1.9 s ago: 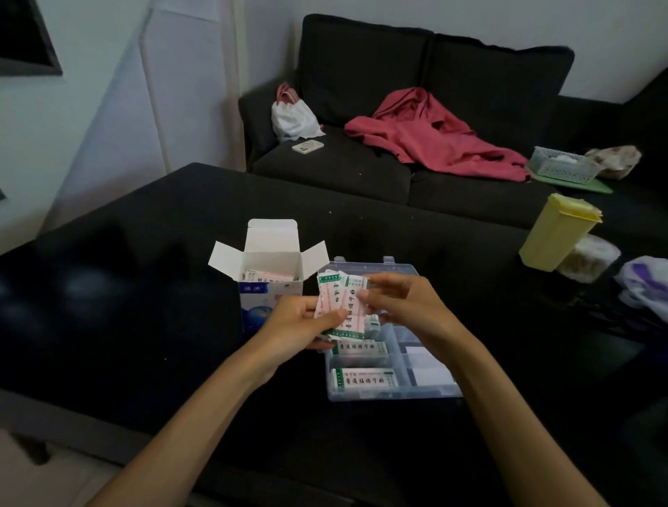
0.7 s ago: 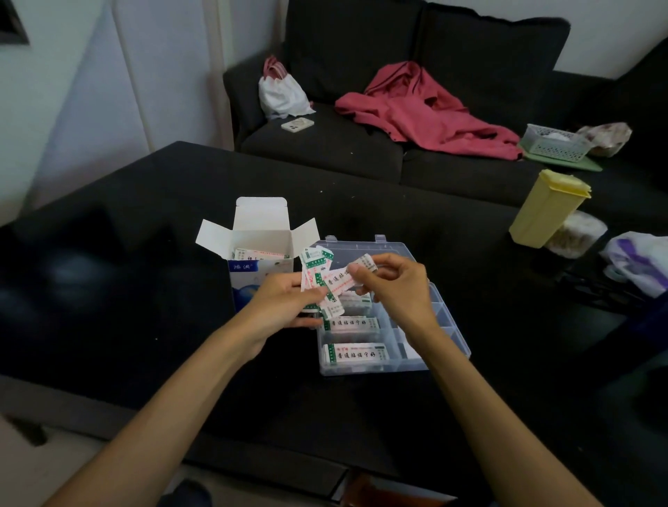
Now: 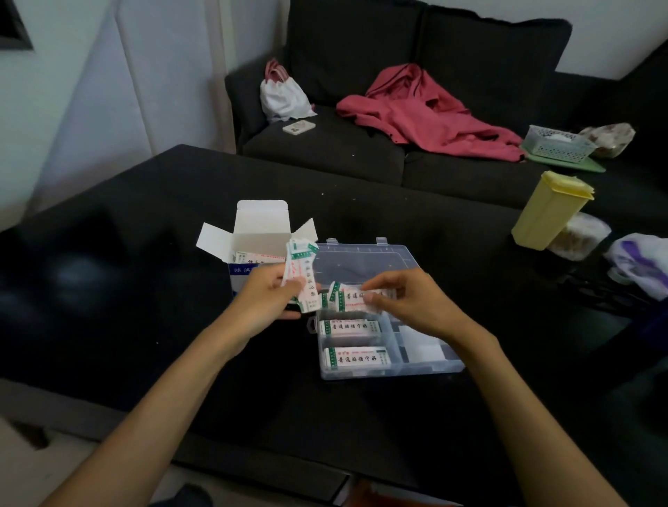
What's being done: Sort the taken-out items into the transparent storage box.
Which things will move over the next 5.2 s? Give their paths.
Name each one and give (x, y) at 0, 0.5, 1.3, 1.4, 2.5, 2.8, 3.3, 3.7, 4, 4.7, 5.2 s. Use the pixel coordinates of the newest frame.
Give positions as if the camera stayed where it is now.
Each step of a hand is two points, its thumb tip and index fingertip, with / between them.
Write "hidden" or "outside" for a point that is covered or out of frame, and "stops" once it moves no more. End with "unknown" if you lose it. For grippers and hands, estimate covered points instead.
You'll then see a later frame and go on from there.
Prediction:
bunch of wrapped bandages: (302, 274) (295, 268) (329, 265) (331, 262) (342, 272) (349, 287) (349, 312) (349, 320) stops
wrapped bandage: (360, 299) (347, 322) (348, 325) (348, 325) (348, 325) (348, 325) hidden hidden hidden hidden hidden
left hand: (303, 279)/(316, 269) (296, 268)/(305, 254) (330, 263)/(346, 262) (329, 264)/(341, 259) (340, 270)/(350, 270) (337, 274)/(339, 256) (331, 310)/(338, 293) (328, 312)/(347, 299) (337, 311)/(337, 301) (335, 307)/(336, 301) (340, 312)/(339, 307)
right hand: (365, 294)/(356, 289) (352, 310)/(348, 305) (335, 281)/(337, 283) (340, 277)/(339, 282) (343, 283)/(341, 288) (359, 300)/(357, 284) (361, 315)/(351, 303) (360, 315)/(357, 312) (358, 316)/(361, 312) (364, 322)/(382, 312) (365, 314)/(383, 302)

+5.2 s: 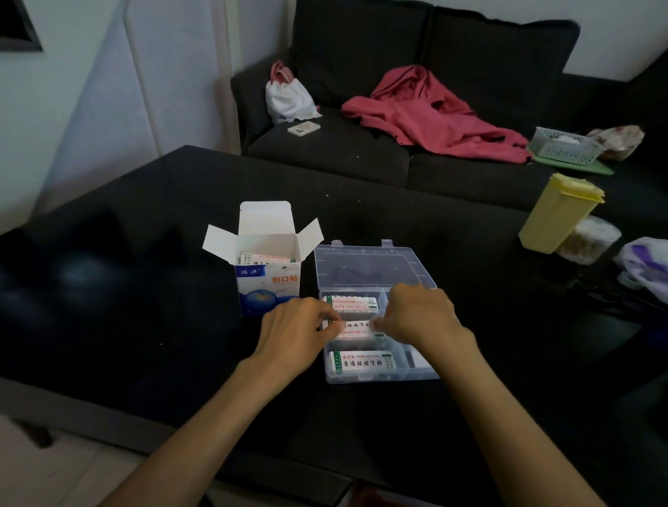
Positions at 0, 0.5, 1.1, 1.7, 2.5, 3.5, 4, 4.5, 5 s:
blue and white cardboard bandage box: (267, 264) (267, 264) (267, 264) (267, 264) (267, 264) (265, 271) (270, 248) stops
wrapped bandage: hidden hidden hidden hidden hidden (298, 244) (344, 233) (349, 248) (350, 294)
left hand: (345, 316)/(344, 311) (333, 305)/(318, 309) (338, 316)/(330, 314) (332, 308)/(331, 301) (246, 245)/(241, 223) (241, 249)/(231, 244) (336, 262)/(335, 253) (326, 251)/(325, 238) (326, 285)/(331, 274)
right hand: (370, 317)/(388, 306) (373, 313)/(390, 304) (383, 315)/(398, 302) (357, 323)/(355, 317) (311, 270)/(289, 229) (297, 244)/(295, 245) (336, 234)/(328, 237) (354, 251)/(348, 251) (369, 290)/(367, 289)

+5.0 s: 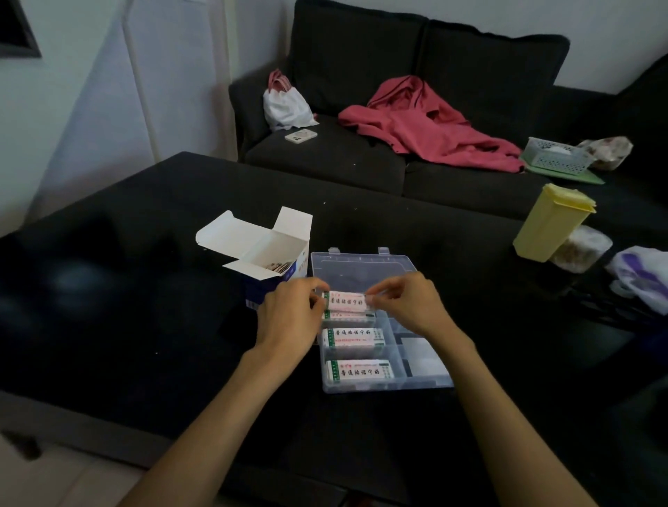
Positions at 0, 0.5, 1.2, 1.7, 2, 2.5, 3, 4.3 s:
blue and white cardboard bandage box: (271, 263) (271, 263) (271, 263) (259, 272) (247, 285) (239, 281) (241, 277) (244, 279)
wrapped bandage: (348, 302) (347, 312) (335, 313) stops
left hand: (324, 293)/(329, 282) (327, 302)/(335, 294) (311, 267)/(309, 253) (217, 260)/(204, 256) (238, 257)/(243, 267) (232, 261)/(233, 284) (230, 270)/(229, 272) (213, 266)/(192, 232)
right hand: (366, 298)/(365, 297) (360, 304)/(363, 296) (372, 272)/(368, 260) (268, 293)/(268, 272) (265, 323)/(258, 312) (260, 302)/(264, 288) (243, 295)/(245, 280) (289, 226)/(278, 231)

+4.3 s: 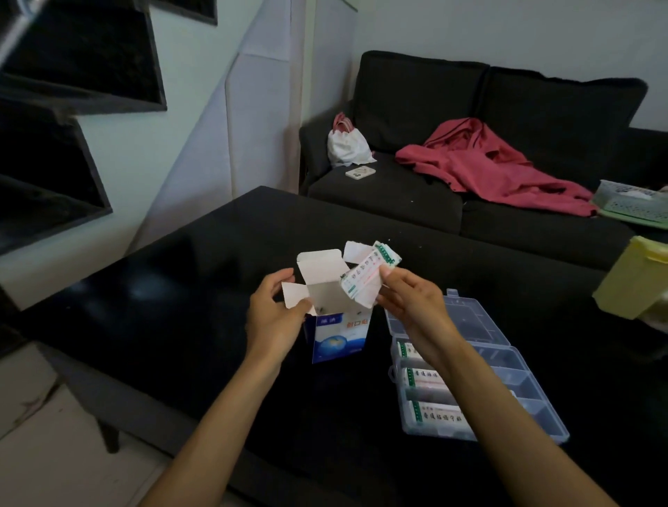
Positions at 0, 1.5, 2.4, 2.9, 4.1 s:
bunch of wrapped bandages: (368, 275) (516, 353) (473, 338) (472, 330) (437, 308)
wrapped bandage: hidden hidden hidden (495, 351) (499, 332)
small white paper slip: (357, 252) (497, 331) (454, 326) (453, 324) (417, 302)
left hand: (308, 297)/(292, 266) (416, 317)/(405, 325) (484, 337)/(486, 327) (483, 337)/(486, 322) (442, 318)/(431, 296)
right hand: (382, 269)/(371, 272) (530, 348)/(518, 350) (480, 332)/(477, 330) (481, 332)/(480, 326) (503, 327)/(486, 312)

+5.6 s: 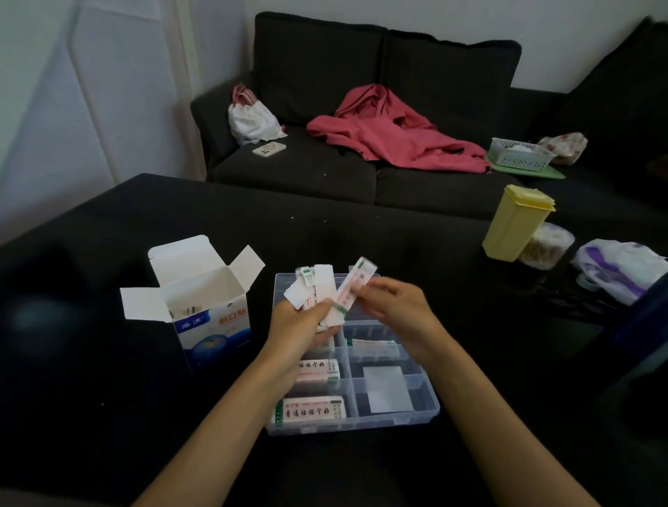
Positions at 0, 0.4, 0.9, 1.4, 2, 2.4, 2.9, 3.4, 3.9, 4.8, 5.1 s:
bunch of wrapped bandages: (317, 291) (311, 297) (323, 301) (325, 304) (318, 304) (303, 296) (313, 303) (327, 311) (331, 309) (354, 318) (354, 306)
wrapped bandage: (351, 289) (367, 346) (372, 345) (372, 345) (372, 345) (372, 345) hidden hidden hidden hidden hidden
wrapped bandage: hidden (318, 298) (342, 307) (354, 308) (367, 306) (378, 319) (363, 342) (376, 345) stops
small white paper slip: (296, 294) (287, 293) (308, 296) (321, 291) (310, 287) (295, 281) (307, 286) (343, 297) (369, 264) hidden hidden
left hand: (330, 303)/(322, 286) (320, 304)/(312, 286) (341, 312)/(339, 296) (336, 299)/(343, 301) (329, 299)/(335, 296) (309, 290)/(310, 279) (320, 298)/(320, 284) (346, 314)/(350, 306) (332, 313)/(343, 308) (349, 316)/(366, 320) (353, 306)/(359, 312)
right hand: (354, 289)/(351, 284) (368, 336)/(355, 334) (346, 282)/(347, 289) (352, 297)/(353, 299) (378, 276)/(364, 299) (381, 316)/(376, 310) (361, 326)/(368, 321) (336, 297)/(336, 285) (381, 261)/(384, 255) (357, 309)/(341, 276) (364, 304)/(359, 288)

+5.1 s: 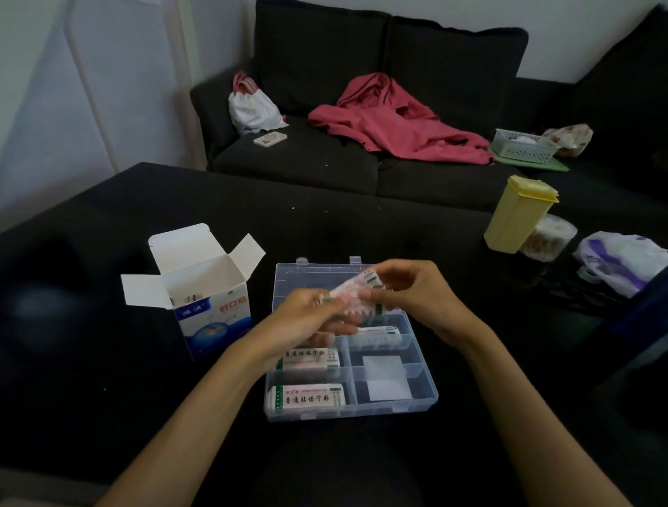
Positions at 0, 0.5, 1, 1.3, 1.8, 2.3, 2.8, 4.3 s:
bunch of wrapped bandages: (354, 295) (337, 281) (348, 291) (347, 292) (346, 293) (350, 296) (348, 300) (373, 334)
left hand: (353, 295)/(359, 301) (329, 276)/(335, 274) (339, 286)/(346, 280) (334, 278)/(342, 274) (338, 281)/(344, 276) (344, 290)/(348, 276) (341, 290)/(345, 281) (357, 320)/(362, 318)
right hand: (363, 293)/(359, 277) (350, 278)/(346, 269) (360, 268)/(357, 270) (359, 279)/(355, 274) (372, 267)/(363, 261) (368, 274)/(367, 256) (356, 309)/(362, 232) (384, 320)/(377, 317)

